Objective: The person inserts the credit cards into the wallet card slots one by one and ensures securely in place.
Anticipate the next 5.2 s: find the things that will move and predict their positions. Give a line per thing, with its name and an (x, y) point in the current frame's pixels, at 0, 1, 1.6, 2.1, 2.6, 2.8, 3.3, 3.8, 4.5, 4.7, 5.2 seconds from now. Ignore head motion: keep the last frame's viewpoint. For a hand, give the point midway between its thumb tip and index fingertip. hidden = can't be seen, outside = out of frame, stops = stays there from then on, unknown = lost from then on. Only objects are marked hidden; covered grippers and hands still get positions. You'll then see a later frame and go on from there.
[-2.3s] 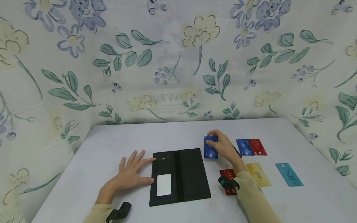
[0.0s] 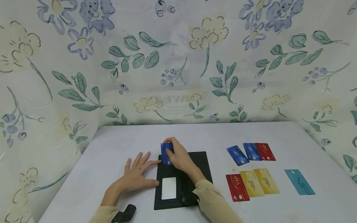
blue VIP card: (167, 154) (168, 154) (166, 159) (167, 159) (167, 160) (167, 160) (167, 162) (166, 164) (165, 165) (165, 165) (169, 164)
right hand: (157, 145) (159, 146) (157, 153) (157, 155) (157, 157) (158, 157) (156, 163) (156, 166) (156, 166) (157, 166) (157, 170)

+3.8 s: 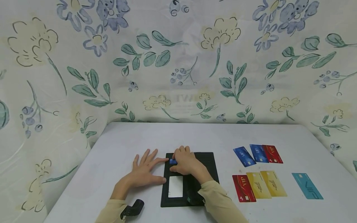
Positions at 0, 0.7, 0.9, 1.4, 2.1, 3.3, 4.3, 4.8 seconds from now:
right hand: (164, 163) (164, 163) (164, 163) (165, 167) (197, 157) (233, 150) (231, 153) (229, 154)

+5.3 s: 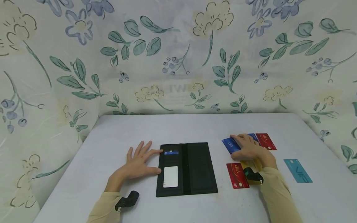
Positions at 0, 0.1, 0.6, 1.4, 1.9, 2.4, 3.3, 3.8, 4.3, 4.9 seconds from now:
blue VIP card: (232, 147) (232, 147) (232, 149) (234, 144) (232, 139) (229, 133) (212, 130) (207, 126) (196, 123) (179, 134)
right hand: (221, 145) (221, 146) (222, 147) (224, 136) (223, 130) (220, 124) (207, 123) (202, 119) (191, 117) (174, 126)

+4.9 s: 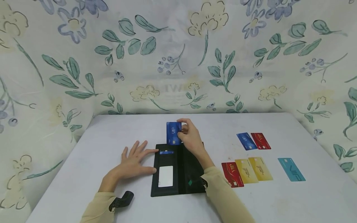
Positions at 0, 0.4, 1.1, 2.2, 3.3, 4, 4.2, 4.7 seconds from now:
blue VIP card: (174, 133) (168, 140) (165, 146) (167, 146) (167, 147) (167, 148) (167, 150) (166, 152)
right hand: (170, 126) (163, 133) (161, 138) (162, 138) (162, 139) (162, 142) (162, 145) (161, 150)

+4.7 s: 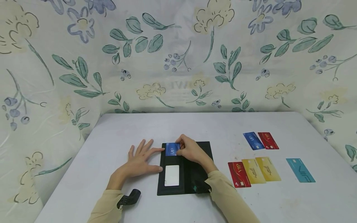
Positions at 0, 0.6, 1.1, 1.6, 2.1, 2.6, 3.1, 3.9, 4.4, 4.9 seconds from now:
right hand: (167, 147) (167, 149) (166, 148) (168, 148) (169, 147) (173, 136) (193, 122) (232, 120) (241, 127) (241, 133)

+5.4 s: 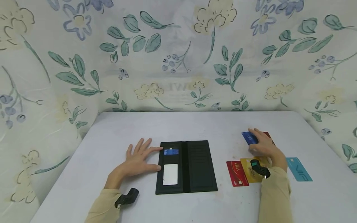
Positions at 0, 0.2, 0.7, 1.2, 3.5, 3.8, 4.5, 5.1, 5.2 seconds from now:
blue VIP card: (251, 139) (250, 140) (248, 142) (246, 143) (244, 142) (243, 142) (242, 142) (241, 138) (240, 137)
right hand: (238, 139) (238, 139) (237, 136) (237, 138) (236, 136) (235, 135) (235, 130) (234, 127) (234, 127)

